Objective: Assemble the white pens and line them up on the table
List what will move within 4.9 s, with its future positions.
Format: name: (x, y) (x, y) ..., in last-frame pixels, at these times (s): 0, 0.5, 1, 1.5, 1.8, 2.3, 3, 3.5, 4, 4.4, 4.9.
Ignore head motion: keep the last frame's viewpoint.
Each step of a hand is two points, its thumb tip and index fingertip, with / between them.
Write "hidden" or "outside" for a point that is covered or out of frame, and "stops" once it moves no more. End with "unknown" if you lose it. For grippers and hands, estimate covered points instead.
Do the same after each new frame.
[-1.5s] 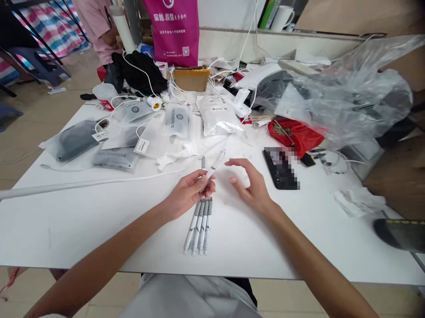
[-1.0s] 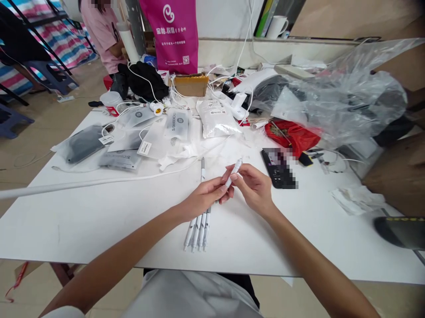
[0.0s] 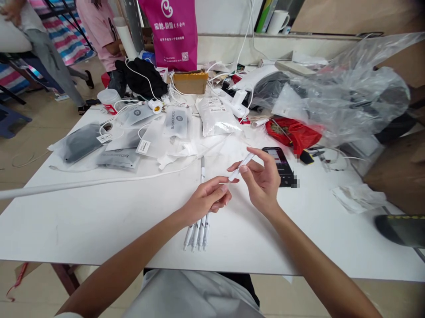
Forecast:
white pen with grey grip: (238, 170) (225, 172) (224, 172) (224, 173) (221, 172) (217, 169) (224, 174) (229, 173) (230, 173) (232, 171) (233, 171)
left hand: (231, 186)/(238, 183) (224, 178)/(231, 183) (222, 178)/(230, 180) (223, 179)/(229, 179) (221, 177)/(228, 177) (217, 175)/(225, 174) (225, 182)/(231, 183) (227, 183)/(233, 185) (228, 184)/(231, 190) (227, 183)/(235, 188) (226, 182)/(231, 188)
right hand: (241, 169)/(247, 151) (237, 162)/(253, 149) (234, 165)/(241, 153) (236, 165)/(248, 155) (236, 165)/(245, 154) (236, 164)/(246, 155) (225, 178)/(224, 169) (231, 177)/(241, 149) (231, 178)/(238, 153) (235, 177)/(240, 149) (235, 177)/(242, 149)

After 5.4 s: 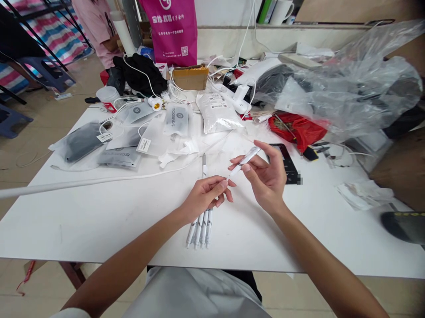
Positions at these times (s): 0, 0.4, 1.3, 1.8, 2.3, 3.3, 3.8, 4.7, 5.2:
white pen with grey grip: (240, 164) (237, 165) (233, 170) (232, 169) (232, 169) (231, 170) (229, 170) (237, 164) (228, 171)
left hand: (229, 181)/(234, 188) (228, 179)/(233, 184) (231, 182)/(230, 183) (229, 182)/(229, 180) (225, 179)/(226, 179) (224, 178)/(228, 180) (227, 182)/(225, 189) (222, 173)/(229, 180) (227, 179)/(227, 187)
right hand: (245, 168)/(253, 144) (241, 158)/(244, 151) (230, 175)/(224, 172) (233, 172)/(226, 171) (231, 173)/(226, 172) (228, 176)/(225, 173) (230, 178)/(226, 177) (236, 167)/(234, 169) (229, 173)/(226, 175)

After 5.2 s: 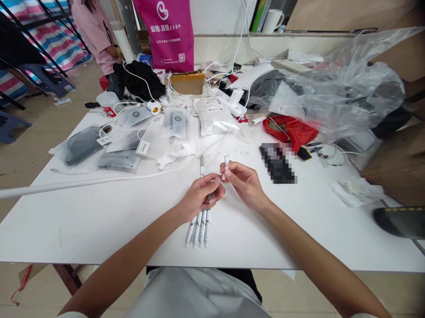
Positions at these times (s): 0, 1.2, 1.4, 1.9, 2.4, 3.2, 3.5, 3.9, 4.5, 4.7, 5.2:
left hand: (223, 178)/(224, 186) (223, 177)/(225, 183) (222, 177)/(221, 184) (221, 176)/(221, 182) (220, 175)/(219, 182) (213, 169)/(215, 174) stops
right hand: (225, 173)/(222, 175) (223, 176)/(221, 178) (224, 174)/(220, 172) (238, 157)/(231, 152) (228, 166)/(224, 161) (222, 176)/(214, 170) (222, 176)/(214, 169) (222, 177)/(214, 169) (222, 178)/(213, 169) stops

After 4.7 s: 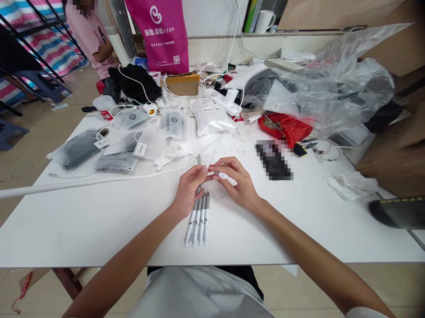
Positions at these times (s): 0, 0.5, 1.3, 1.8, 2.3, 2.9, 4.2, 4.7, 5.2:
white pen with grey grip: (222, 175) (221, 177) (220, 179) (216, 160) (221, 173) (220, 175) stops
right hand: (218, 177)/(209, 169) (217, 179)/(208, 171) (216, 181)/(208, 173) (222, 167)/(219, 163) (219, 177)/(213, 172) (219, 177)/(209, 170) (219, 179)/(212, 171) (218, 180)/(212, 175) (218, 181)/(211, 177)

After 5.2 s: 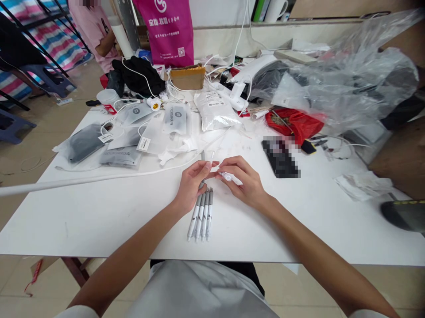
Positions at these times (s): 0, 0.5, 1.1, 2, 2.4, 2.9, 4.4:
white pen with grey grip: (225, 175) (225, 175) (227, 173) (233, 166) (231, 168) stops
left hand: (213, 163)/(216, 166) (212, 162)/(215, 166) (213, 163)/(214, 168) (224, 170)/(225, 179) (224, 170)/(221, 178) (223, 171)/(218, 181) (222, 172)/(219, 188)
right hand: (222, 177)/(216, 173) (222, 177)/(217, 172) (222, 176)/(218, 171) (226, 164)/(223, 167) (225, 165)/(223, 168) (222, 170)/(221, 171) (223, 172)/(220, 172)

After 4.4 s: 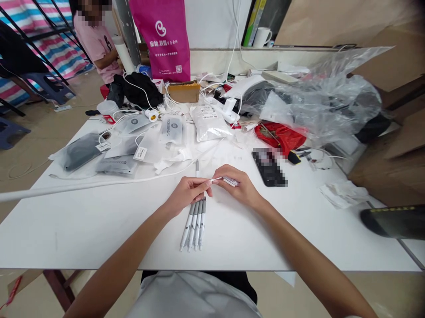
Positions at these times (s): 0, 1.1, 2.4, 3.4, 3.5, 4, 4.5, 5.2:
white pen with grey grip: (222, 179) (223, 170) (204, 170) (215, 178) (214, 178) (211, 175) (214, 178) (211, 176)
left hand: (214, 182)/(211, 196) (209, 176)/(213, 178) (202, 175)/(207, 178) (211, 182)/(215, 184) (212, 182)/(215, 184) (210, 178)/(216, 182) (212, 184)/(219, 189) (208, 181)/(208, 178)
right hand: (215, 182)/(212, 181) (224, 169)/(228, 168) (246, 161)/(260, 153) (250, 165)/(260, 155) (250, 165)/(261, 155) (233, 168)/(235, 150) (223, 176)/(221, 164) (222, 174)/(224, 169)

